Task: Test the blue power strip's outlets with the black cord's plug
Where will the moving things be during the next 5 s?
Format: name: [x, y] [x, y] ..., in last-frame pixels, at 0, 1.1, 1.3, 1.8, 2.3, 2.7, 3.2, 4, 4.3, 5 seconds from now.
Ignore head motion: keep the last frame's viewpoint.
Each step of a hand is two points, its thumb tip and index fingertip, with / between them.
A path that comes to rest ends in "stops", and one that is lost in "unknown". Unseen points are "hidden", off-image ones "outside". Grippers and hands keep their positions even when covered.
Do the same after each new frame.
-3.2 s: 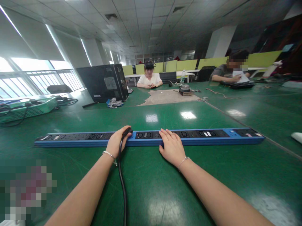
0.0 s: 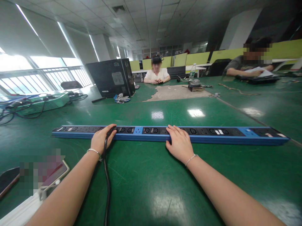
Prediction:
black power cord with plug: [110, 131] [112, 124] [130, 126] [134, 129] [136, 131] [135, 131] [135, 130] [154, 124] [161, 126] [164, 130]
left hand: [115, 130]/[115, 125] [117, 124]/[116, 118] [134, 128]/[134, 122] [137, 129]/[138, 125] [139, 131]/[140, 126] [139, 132]/[140, 126] [138, 131]/[139, 126] [158, 126]/[159, 122] [165, 127]/[164, 124] [165, 130]/[167, 124]

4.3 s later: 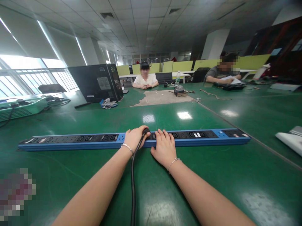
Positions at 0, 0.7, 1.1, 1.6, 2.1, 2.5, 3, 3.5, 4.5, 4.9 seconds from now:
black power cord with plug: [145, 131] [148, 135] [147, 136] [147, 137] [147, 137] [149, 136] [156, 131] [190, 131] [188, 135] [188, 135]
left hand: [149, 133]/[149, 129] [149, 135]/[151, 130] [151, 139]/[150, 130] [144, 141]/[147, 129] [145, 137]/[146, 131] [144, 138]/[145, 131] [150, 142]/[145, 130] [153, 145]/[146, 130] stops
right hand: [154, 146]/[155, 132] [155, 145]/[156, 132] [157, 145]/[156, 131] [148, 143]/[147, 127] [146, 137]/[143, 131] [145, 134]/[148, 129] [153, 127]/[151, 123] [186, 128]/[183, 128] [182, 133]/[181, 129] [182, 133]/[182, 129]

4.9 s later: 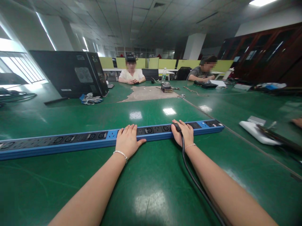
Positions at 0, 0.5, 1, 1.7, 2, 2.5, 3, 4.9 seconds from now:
black power cord with plug: [177, 127] [178, 128] [196, 115] [203, 123] [202, 124] [202, 126] hidden hidden
right hand: [173, 126]/[172, 123] [174, 124]/[172, 123] [199, 112]/[191, 111] [197, 121]/[194, 119] stops

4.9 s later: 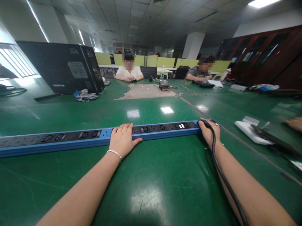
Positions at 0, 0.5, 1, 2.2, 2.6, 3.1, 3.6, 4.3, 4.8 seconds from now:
black power cord with plug: hidden [206, 120] [199, 123] [207, 119] [180, 121] [176, 124] [174, 126] [174, 126] [175, 123]

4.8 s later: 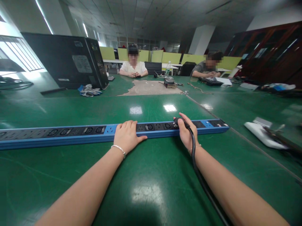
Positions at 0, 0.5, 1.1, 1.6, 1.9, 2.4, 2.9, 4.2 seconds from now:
black power cord with plug: [182, 122] [146, 122] [141, 127] [142, 128] [142, 128] [141, 127] [138, 118] [107, 129]
left hand: [146, 137]/[137, 123] [143, 134]/[137, 124] [137, 130]/[141, 118] [141, 128]/[144, 122] [142, 129]/[144, 123] [141, 129]/[143, 122] [140, 121]/[139, 112] [111, 131]/[113, 124]
right hand: [179, 120]/[179, 115] [141, 121]/[140, 120] [138, 127]/[139, 122] [150, 139]/[143, 124] stops

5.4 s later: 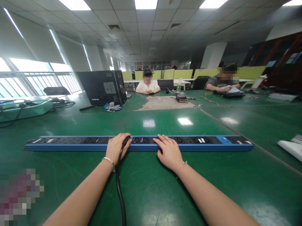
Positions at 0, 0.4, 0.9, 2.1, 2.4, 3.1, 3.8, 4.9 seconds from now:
black power cord with plug: [126, 140] [126, 141] [91, 130] [99, 141] [99, 141] [98, 142] [82, 133] [125, 140]
left hand: [131, 140]/[131, 137] [131, 140]/[131, 136] [100, 129]/[96, 124] [104, 141]/[106, 136] [104, 142]/[106, 137] [104, 142]/[105, 135] [89, 132]/[89, 127] [129, 141]/[131, 136]

